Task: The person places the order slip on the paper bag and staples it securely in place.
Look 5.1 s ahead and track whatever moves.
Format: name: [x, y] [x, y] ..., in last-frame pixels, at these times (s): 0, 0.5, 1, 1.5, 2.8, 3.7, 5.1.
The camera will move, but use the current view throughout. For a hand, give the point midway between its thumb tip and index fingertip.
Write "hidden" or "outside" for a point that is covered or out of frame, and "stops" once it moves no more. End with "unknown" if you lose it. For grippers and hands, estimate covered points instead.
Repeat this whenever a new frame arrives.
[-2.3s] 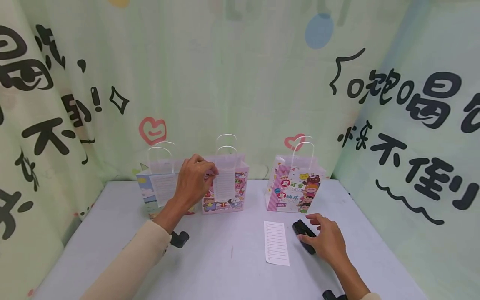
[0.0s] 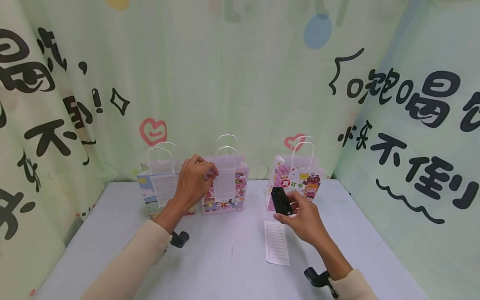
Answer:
black stapler: [281, 202] [270, 190] [253, 181] [238, 170] [227, 163] [227, 165] [251, 160]
right hand: [284, 204] [273, 194] [258, 183] [243, 174] [233, 168] [232, 169] [253, 165]

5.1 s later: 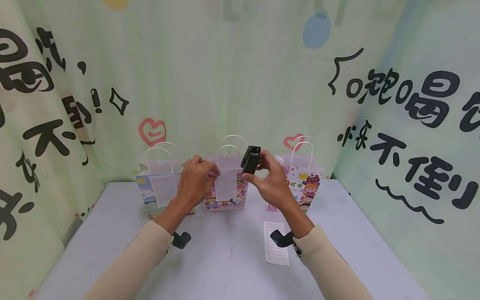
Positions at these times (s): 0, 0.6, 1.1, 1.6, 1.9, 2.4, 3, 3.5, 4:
black stapler: [251, 160] [270, 173] [285, 185] [296, 199] [303, 207] [312, 218] [314, 233] [313, 236] [312, 238]
left hand: [224, 174] [225, 173] [225, 173] [222, 174] [221, 173] [234, 172] [257, 174] [270, 177] [283, 178]
right hand: [253, 165] [273, 178] [289, 188] [300, 200] [306, 206] [314, 217] [316, 231] [315, 235] [314, 235]

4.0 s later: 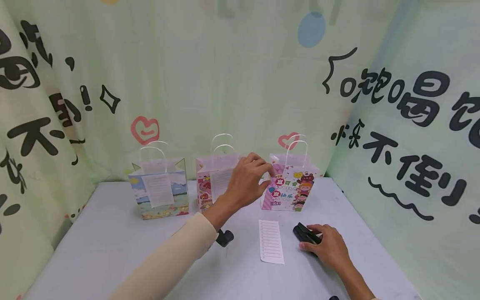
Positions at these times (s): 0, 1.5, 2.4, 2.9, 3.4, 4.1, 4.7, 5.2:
white order slip: [271, 242] [271, 241] [277, 229] [289, 203] [292, 189] stops
left hand: [278, 177] [289, 175] stops
right hand: [308, 233] [276, 234] [287, 221] [302, 197] [303, 184] [303, 184] [308, 191] [310, 217]

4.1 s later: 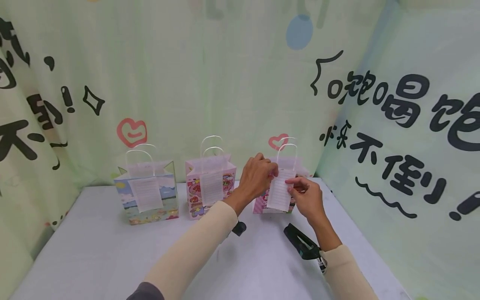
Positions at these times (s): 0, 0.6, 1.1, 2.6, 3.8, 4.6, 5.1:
black stapler: [299, 240] [299, 240] [299, 240] [299, 218] [302, 170] [291, 169] [291, 168]
right hand: [293, 185] [298, 192] [300, 217] [300, 215] [302, 169] [292, 168] [292, 168]

